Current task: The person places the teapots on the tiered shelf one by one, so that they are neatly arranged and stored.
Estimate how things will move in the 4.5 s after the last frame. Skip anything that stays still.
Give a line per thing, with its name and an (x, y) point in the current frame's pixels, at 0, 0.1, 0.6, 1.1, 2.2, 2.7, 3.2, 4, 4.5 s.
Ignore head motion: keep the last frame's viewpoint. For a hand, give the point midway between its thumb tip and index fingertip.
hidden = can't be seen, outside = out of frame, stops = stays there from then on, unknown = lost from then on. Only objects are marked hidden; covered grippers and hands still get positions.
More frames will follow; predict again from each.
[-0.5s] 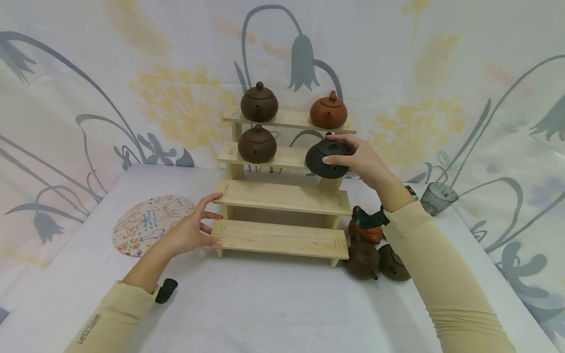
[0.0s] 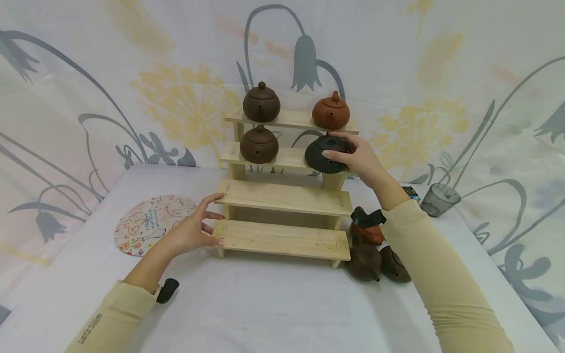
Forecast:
brown clay teapot: (396, 264) (396, 264) (396, 264) (396, 264) (396, 264) (396, 264) (399, 263) (405, 259) (393, 236)
right hand: (330, 144) (332, 144) (354, 159) (377, 185) (403, 243) (399, 252) (398, 256) (402, 254) (390, 231)

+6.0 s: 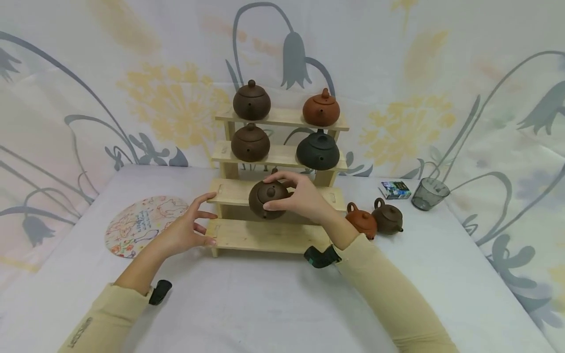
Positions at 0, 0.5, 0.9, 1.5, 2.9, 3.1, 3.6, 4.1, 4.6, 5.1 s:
brown clay teapot: (269, 199) (248, 192) stops
brown clay teapot: (356, 256) (356, 256) (356, 256) (356, 256) (356, 256) (356, 256) (355, 257) (359, 256) (357, 230) (338, 209)
right hand: (267, 193) (250, 182) (254, 189) (280, 194) (357, 231) (357, 238) (356, 250) (358, 249) (358, 223) (339, 202)

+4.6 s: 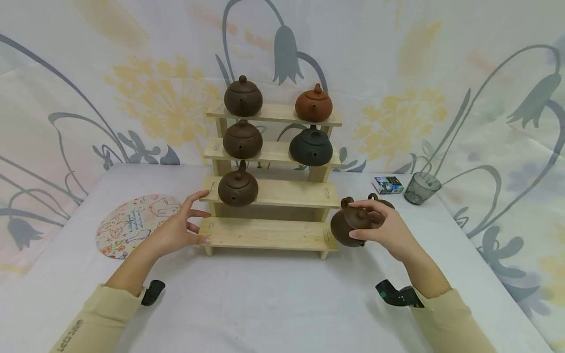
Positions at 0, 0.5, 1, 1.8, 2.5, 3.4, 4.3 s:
brown clay teapot: (350, 226) (332, 205) (314, 195) (310, 190) stops
right hand: (352, 219) (332, 198) (314, 187) (318, 187) (352, 202) (360, 219) (351, 222)

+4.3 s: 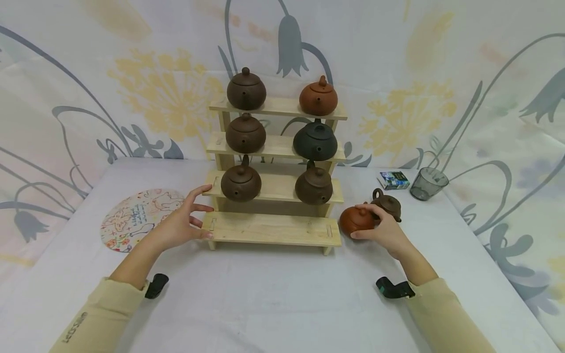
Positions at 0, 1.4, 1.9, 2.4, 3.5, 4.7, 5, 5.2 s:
red-orange clay teapot: (357, 222) (327, 238) (294, 237) (268, 237) (239, 225) stops
right hand: (355, 218) (328, 239) (295, 238) (267, 238) (238, 225) (296, 228) (311, 225) (323, 223)

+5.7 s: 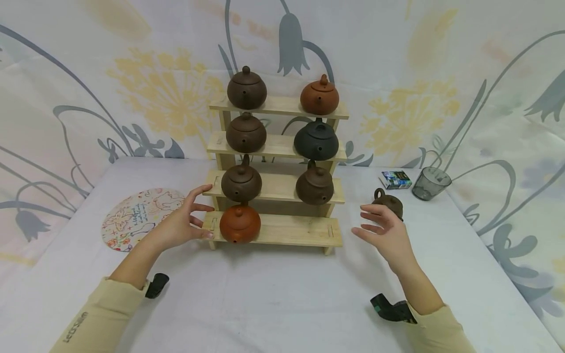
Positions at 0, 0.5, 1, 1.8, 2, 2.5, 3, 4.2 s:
brown clay teapot: (387, 208) (387, 208) (387, 208) (382, 212) (382, 213) (367, 216) (350, 231) (313, 232)
right hand: (358, 217) (391, 208) (394, 209) (384, 205) (383, 207) (370, 211) (354, 225) (318, 230)

